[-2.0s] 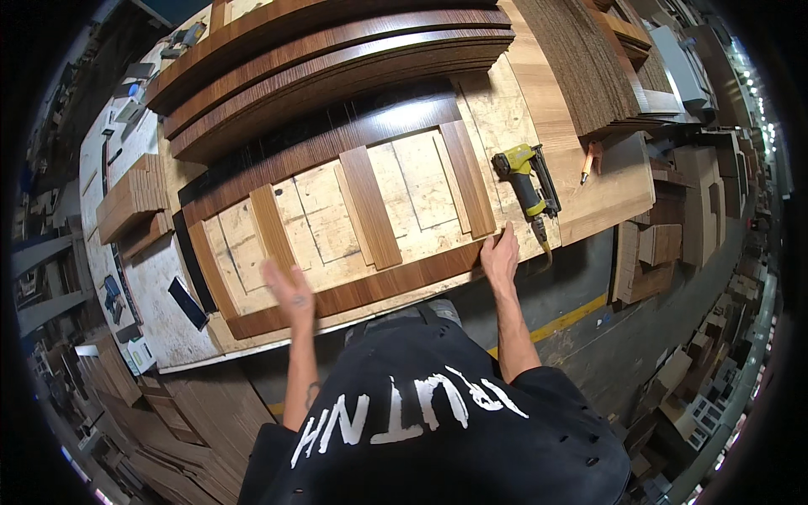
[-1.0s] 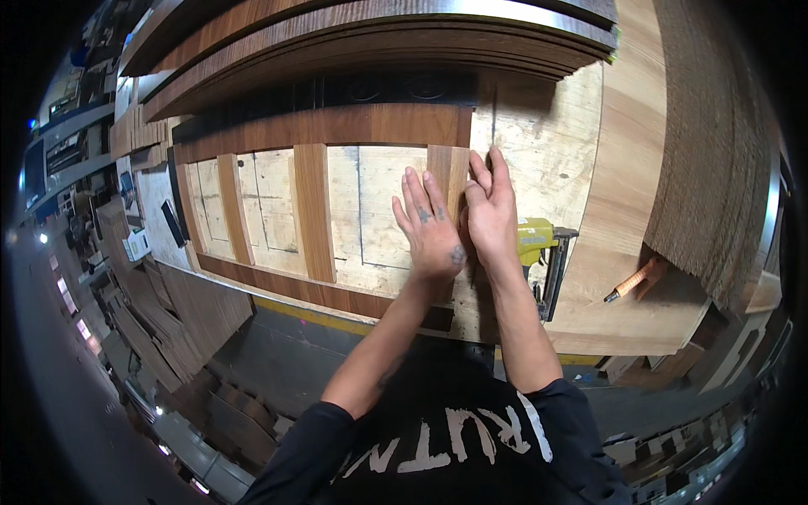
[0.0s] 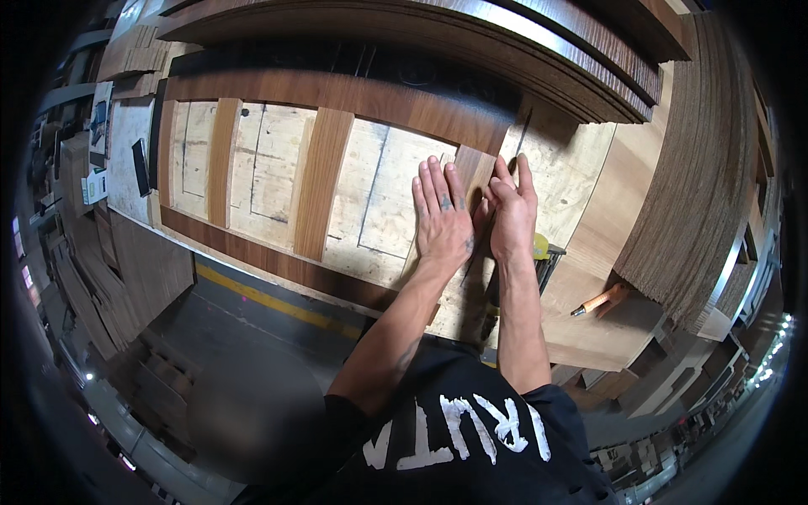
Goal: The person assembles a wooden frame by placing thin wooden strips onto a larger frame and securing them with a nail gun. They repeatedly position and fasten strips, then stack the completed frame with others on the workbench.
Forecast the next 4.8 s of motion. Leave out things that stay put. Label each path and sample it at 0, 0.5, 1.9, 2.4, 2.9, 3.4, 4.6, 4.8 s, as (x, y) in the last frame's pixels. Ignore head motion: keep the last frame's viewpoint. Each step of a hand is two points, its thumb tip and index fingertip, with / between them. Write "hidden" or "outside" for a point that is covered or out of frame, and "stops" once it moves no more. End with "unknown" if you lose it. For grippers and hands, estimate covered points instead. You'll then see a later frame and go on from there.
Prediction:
yellow pneumatic nail gun: (544, 259) (512, 256) (567, 220) (557, 211) (560, 211) (562, 209) (535, 200) (526, 192)
left hand: (471, 204)/(445, 164) (471, 195)/(431, 159) (493, 204)/(448, 168) stops
right hand: (496, 183)/(519, 158) (486, 282)/(513, 258) (557, 227)/(555, 197) (539, 223)/(540, 190) (539, 224)/(543, 196) (539, 223)/(542, 195) (521, 217)/(526, 199) (516, 219)/(523, 203)

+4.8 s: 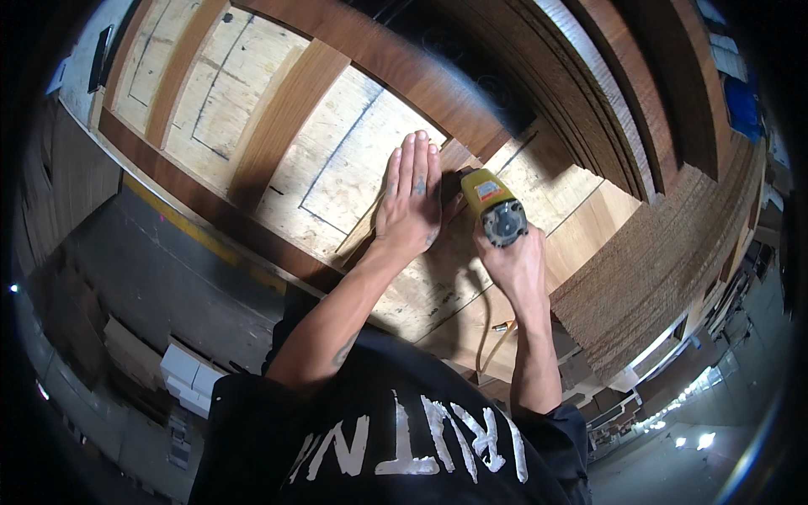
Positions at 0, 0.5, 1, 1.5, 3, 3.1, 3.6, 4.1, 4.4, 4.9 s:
yellow pneumatic nail gun: (492, 205) (515, 223) (419, 121) (404, 110) (383, 111) (396, 130) (269, 36) (259, 30) (259, 26) (257, 22)
left hand: (453, 195)/(430, 143) (337, 129)/(295, 83) (334, 139)/(289, 83) (336, 141)/(290, 85) (224, 68)/(200, 32) (229, 79)/(203, 40) (222, 84)/(205, 46) stops
right hand: (482, 235)/(493, 221) (495, 238)/(508, 241) (385, 155)/(409, 143) (371, 152)/(391, 125) (361, 137)/(379, 137) (369, 152)/(389, 149) (233, 73)/(254, 56) (227, 69)/(248, 37) (227, 65)/(253, 30) (225, 59)/(259, 23)

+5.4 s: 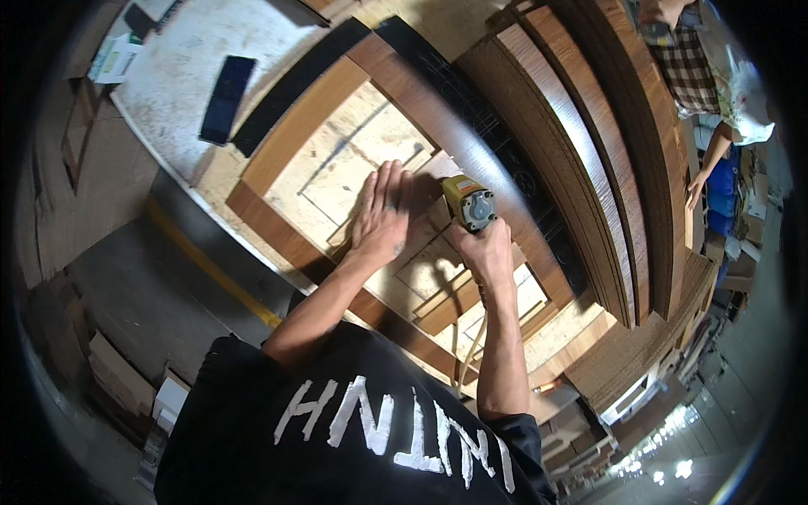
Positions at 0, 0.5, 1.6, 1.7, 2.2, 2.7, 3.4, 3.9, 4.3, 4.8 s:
yellow pneumatic nail gun: (468, 202) (475, 207) (405, 108) (405, 108) (402, 108) (392, 91) (396, 134) (402, 285) (389, 297) (439, 337)
left hand: (401, 215)/(404, 171) (337, 120)/(325, 76) (341, 146)/(334, 103) (340, 145)/(334, 103) (340, 148)/(336, 102) (345, 147)/(337, 102) (348, 134)/(337, 94) (243, 117)/(226, 83) (249, 114)/(238, 77) (239, 139)/(214, 103)
right hand: (455, 230)/(465, 226) (461, 225)/(471, 222) (379, 137)/(393, 131) (379, 136)/(392, 131) (379, 144)/(400, 115) (366, 115)/(381, 113) (376, 166)/(398, 149) (381, 298)/(397, 299) (368, 307)/(386, 303) (422, 338)/(426, 339)

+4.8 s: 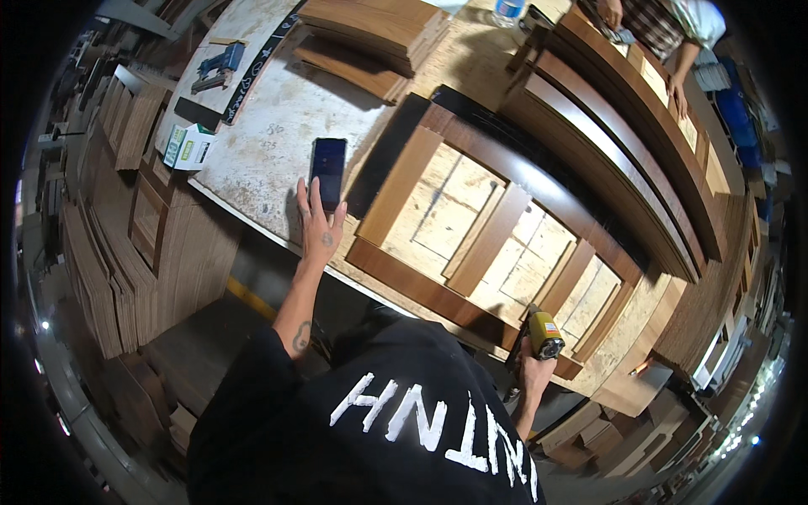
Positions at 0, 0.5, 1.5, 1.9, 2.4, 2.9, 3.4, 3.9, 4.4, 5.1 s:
yellow pneumatic nail gun: (543, 333) (587, 386) (618, 357) stops
long dark brown wooden rail: (461, 312) (461, 312) (481, 314) (503, 330) (510, 335) (543, 352) (539, 350) (532, 347) (524, 343) (513, 335)
left hand: (344, 204)/(314, 178) (336, 172)/(314, 151) (350, 228)/(320, 212) (360, 228)/(327, 211) (529, 364)/(551, 342) (538, 363)/(560, 341) stops
right hand: (528, 339)/(532, 340) (573, 387)/(575, 388) (588, 353)/(607, 351) (567, 361)/(586, 353) (564, 362)/(577, 350) (565, 368)/(578, 354) stops

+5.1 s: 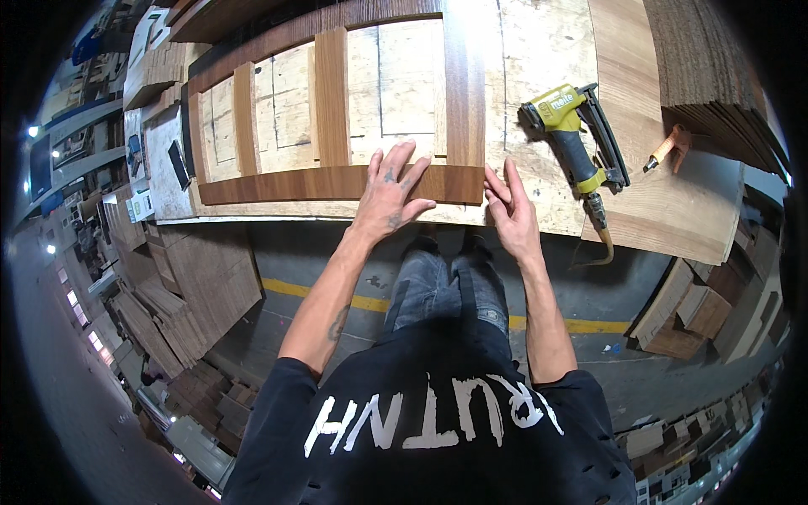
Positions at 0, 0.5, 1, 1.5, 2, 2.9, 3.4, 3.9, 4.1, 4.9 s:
yellow pneumatic nail gun: (573, 135) (573, 135) (573, 135) (576, 152) (518, 194) (508, 187) (504, 186) (508, 189) (495, 192) (379, 173)
left hand: (434, 207)/(429, 157) (457, 211)/(459, 159) (460, 213)/(462, 162) (463, 210)/(467, 161) (465, 212)/(471, 162) (465, 211)/(464, 154) (462, 211)/(465, 154) (409, 202)/(389, 144) (356, 202)/(333, 147) (356, 208)/(348, 162)
right hand: (492, 196)/(508, 160) (492, 197)/(509, 163) (528, 179)/(549, 152) (553, 171)/(572, 151) (515, 218)/(521, 200) (505, 211)/(515, 196) (502, 209)/(513, 196) (500, 213)/(514, 196) (488, 212)/(506, 195) (373, 196)/(388, 185)

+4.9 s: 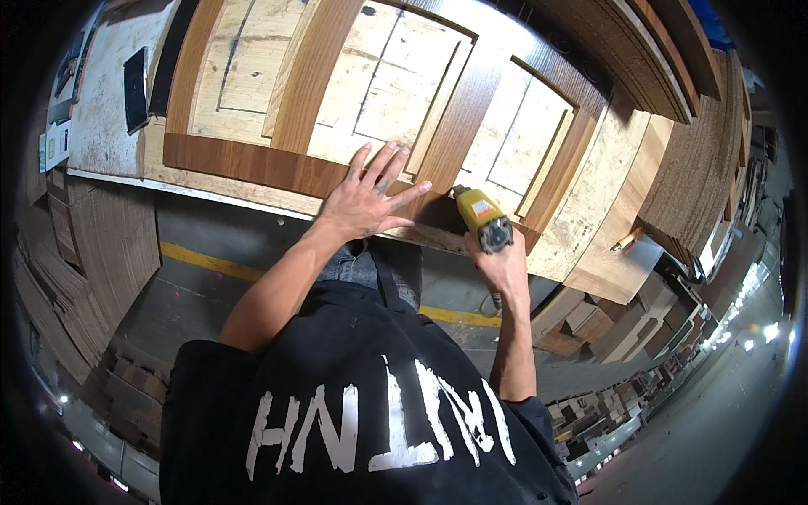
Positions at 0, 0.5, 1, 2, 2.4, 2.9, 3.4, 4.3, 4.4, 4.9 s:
yellow pneumatic nail gun: (481, 217) (465, 226) (467, 226) (453, 219) (455, 216) (343, 162) (336, 182) (322, 190) (315, 190) (308, 182)
left hand: (407, 224)/(432, 182) (403, 225)/(432, 182) (402, 225)/(431, 183) (393, 215)/(427, 178) (375, 211)/(376, 144) (292, 193)/(300, 132) (290, 194)/(302, 146) (280, 175)/(297, 139) (278, 173)/(283, 127) (284, 171)/(272, 120)
right hand: (470, 237)/(477, 227) (458, 245)/(467, 231) (459, 245)/(469, 239) (449, 239)/(462, 233) (446, 235)/(462, 225) (341, 186)/(358, 165) (329, 205)/(340, 176) (315, 213)/(330, 189) (307, 211)/(322, 186) (305, 206)/(318, 189)

